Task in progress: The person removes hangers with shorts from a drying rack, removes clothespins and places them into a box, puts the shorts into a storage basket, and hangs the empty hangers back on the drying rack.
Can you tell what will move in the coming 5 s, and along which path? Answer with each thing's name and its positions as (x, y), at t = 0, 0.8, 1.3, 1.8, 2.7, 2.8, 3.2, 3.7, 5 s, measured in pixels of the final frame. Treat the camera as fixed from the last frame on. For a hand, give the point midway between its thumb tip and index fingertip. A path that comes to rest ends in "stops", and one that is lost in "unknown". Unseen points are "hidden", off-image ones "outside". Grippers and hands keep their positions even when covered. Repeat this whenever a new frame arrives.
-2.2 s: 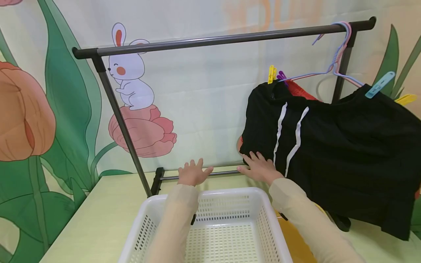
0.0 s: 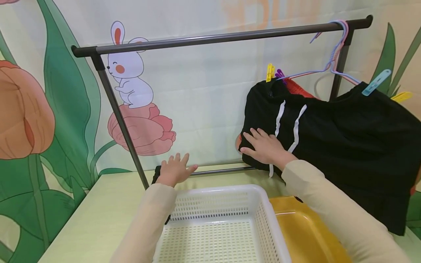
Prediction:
black shorts with white drawstrings: (330, 148) (330, 148) (330, 148) (330, 148) (330, 148) (330, 148) (330, 148) (330, 148) (320, 147)
light blue clothespin: (376, 83) (376, 83) (376, 83) (376, 83) (376, 83) (376, 83) (376, 83) (376, 83) (380, 74)
left hand: (190, 157) (186, 165) (184, 172) (183, 175) (174, 185) (172, 186) (164, 191) (157, 200) (151, 203)
right hand: (235, 140) (246, 127) (259, 115) (274, 103) (296, 90) (300, 88) (309, 85) (315, 82) (319, 78)

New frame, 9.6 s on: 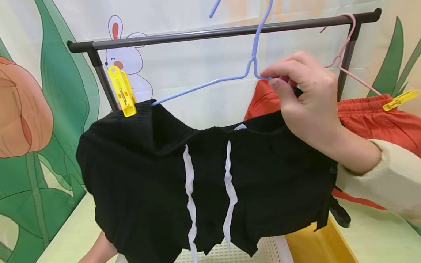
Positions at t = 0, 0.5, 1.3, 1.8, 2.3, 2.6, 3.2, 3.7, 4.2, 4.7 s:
black shorts with white drawstrings: (207, 186) (208, 203) (221, 211) (222, 215) (222, 218) (222, 220) (218, 224) (215, 225) (212, 226) (209, 226)
blue wire hanger: (253, 60) (243, 89) (231, 123) (228, 137) (226, 144) (225, 149) (221, 161) (217, 167) (211, 168) (206, 169)
light blue clothespin: hidden hidden (283, 121) (278, 133) (273, 142) (270, 147) (266, 163) (260, 171) (253, 180) (248, 181)
yellow clothespin: (122, 91) (127, 126) (143, 156) (147, 167) (152, 171) (152, 174) (151, 177) (148, 182) (143, 182) (139, 182)
right hand: (257, 81) (246, 106) (236, 132) (233, 143) (230, 150) (229, 154) (224, 167) (227, 173) (236, 169) (239, 167)

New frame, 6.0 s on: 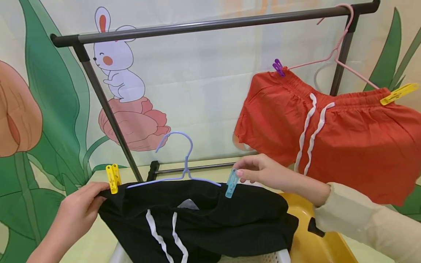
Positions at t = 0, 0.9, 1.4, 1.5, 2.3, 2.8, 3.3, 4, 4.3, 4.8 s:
black shorts with white drawstrings: (195, 223) (173, 224) (180, 224) (181, 224) (190, 226) (190, 227) (193, 226) (195, 224) (191, 226) (191, 225)
blue wire hanger: (186, 169) (164, 168) (173, 168) (174, 168) (185, 171) (186, 170) (188, 168) (191, 166) (187, 168) (186, 167)
light blue clothespin: (232, 183) (212, 185) (220, 183) (221, 183) (231, 188) (233, 186) (237, 184) (248, 177) (257, 171) (270, 171)
yellow clothespin: (113, 178) (88, 168) (97, 171) (99, 172) (116, 177) (118, 178) (121, 177) stops
left hand: (115, 186) (92, 177) (100, 179) (102, 180) (117, 184) (118, 184) (121, 184) stops
right hand: (227, 169) (214, 173) (219, 171) (221, 170) (230, 175) (232, 172) (235, 170) (245, 164) (253, 160) (264, 158)

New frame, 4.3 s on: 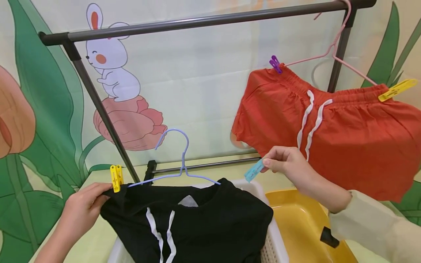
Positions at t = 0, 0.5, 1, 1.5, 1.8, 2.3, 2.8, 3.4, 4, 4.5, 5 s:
light blue clothespin: (255, 170) (268, 169) (272, 175) (275, 181) (277, 187) (280, 197) (282, 207) (281, 217) (283, 222) (284, 225) (283, 226)
right hand: (251, 159) (261, 157) (263, 161) (263, 167) (263, 171) (264, 179) (264, 190) (261, 198) (263, 203) stops

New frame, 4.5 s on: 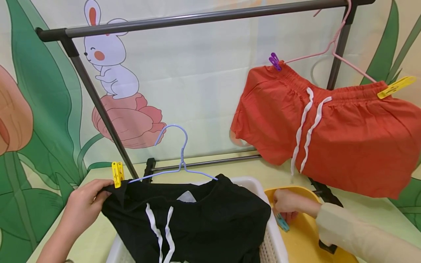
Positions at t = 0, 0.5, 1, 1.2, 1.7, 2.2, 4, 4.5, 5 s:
right hand: (263, 203) (263, 203) (260, 197) (259, 191) (256, 182) (254, 177) (243, 169) (239, 169) (231, 169)

